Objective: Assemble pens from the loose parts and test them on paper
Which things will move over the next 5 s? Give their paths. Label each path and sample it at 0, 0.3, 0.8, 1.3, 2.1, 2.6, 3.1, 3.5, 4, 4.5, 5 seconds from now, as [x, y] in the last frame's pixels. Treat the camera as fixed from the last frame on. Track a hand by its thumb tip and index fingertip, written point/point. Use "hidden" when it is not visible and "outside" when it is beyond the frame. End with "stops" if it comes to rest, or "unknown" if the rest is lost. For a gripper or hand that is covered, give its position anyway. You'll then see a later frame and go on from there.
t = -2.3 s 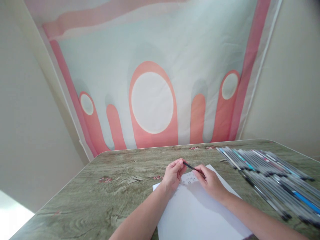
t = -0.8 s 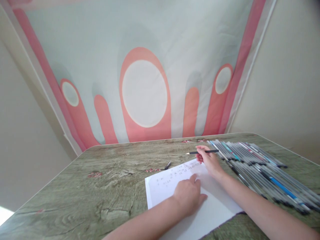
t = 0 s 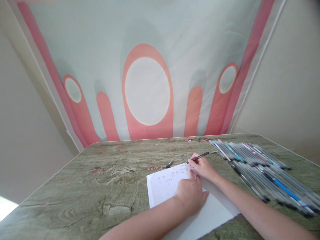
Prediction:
black pen: [198, 157] [199, 157] [199, 157] [200, 157] [200, 158] [203, 155] [204, 155] [203, 155] stops
small black pen cap: [170, 164] [170, 164] [170, 164] [170, 164] [170, 164] [170, 164] [170, 162] [171, 161] [171, 156] stops
left hand: [208, 194]/[198, 175] [209, 193]/[198, 175] [207, 193]/[198, 175] [208, 193]/[198, 175] [208, 192]/[198, 175] [198, 185]/[193, 181] [171, 163]/[167, 159] [169, 163]/[167, 163] [170, 157]/[170, 156] stops
right hand: [190, 161]/[191, 163] [191, 161]/[192, 163] [191, 160]/[192, 163] [191, 161]/[192, 163] [191, 161]/[193, 164] [193, 158]/[195, 160] [195, 156]/[195, 157] [195, 155]/[195, 158] [194, 158]/[195, 160] stops

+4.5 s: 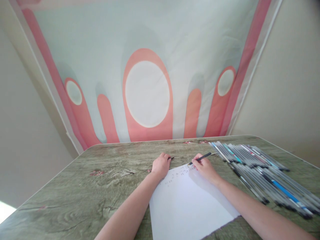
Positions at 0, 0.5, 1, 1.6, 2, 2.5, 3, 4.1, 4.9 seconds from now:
black pen: [201, 159] [201, 158] [202, 158] [201, 158] [202, 158] [201, 157] [200, 158] [201, 158] [192, 159]
small black pen cap: [171, 159] [172, 159] [172, 159] [171, 158] [172, 159] [175, 159] [178, 161] [183, 161] hidden
left hand: [171, 159]/[170, 159] [171, 159]/[171, 159] [171, 159]/[171, 159] [171, 159]/[171, 159] [171, 159]/[171, 159] [175, 161]/[178, 159] [179, 163]/[181, 161] [183, 163]/[184, 163] [174, 158]/[174, 152]
right hand: [193, 160]/[194, 163] [194, 161]/[195, 163] [194, 160]/[195, 163] [194, 160]/[195, 163] [195, 160]/[197, 162] [196, 157]/[194, 158] [195, 157]/[193, 158] [193, 159]/[189, 159] [200, 165]/[201, 167]

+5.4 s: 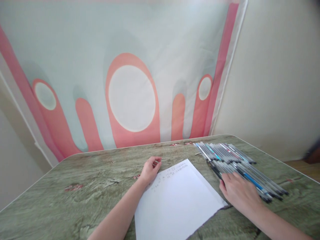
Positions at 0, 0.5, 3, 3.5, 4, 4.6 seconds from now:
bunch of grey pens with one blue pen: [246, 179] [246, 179] [243, 179] [235, 179] [222, 171] [172, 163]
left hand: [160, 163]/[162, 160] [161, 163]/[162, 161] [234, 166]/[235, 169] [239, 171]/[245, 174] [229, 162]/[240, 170] [176, 153]/[182, 161]
right hand: [224, 180]/[227, 184] [212, 190]/[210, 188] [239, 170]/[250, 174] [231, 171]/[230, 175] [223, 171]/[220, 164] [173, 169]/[172, 158]

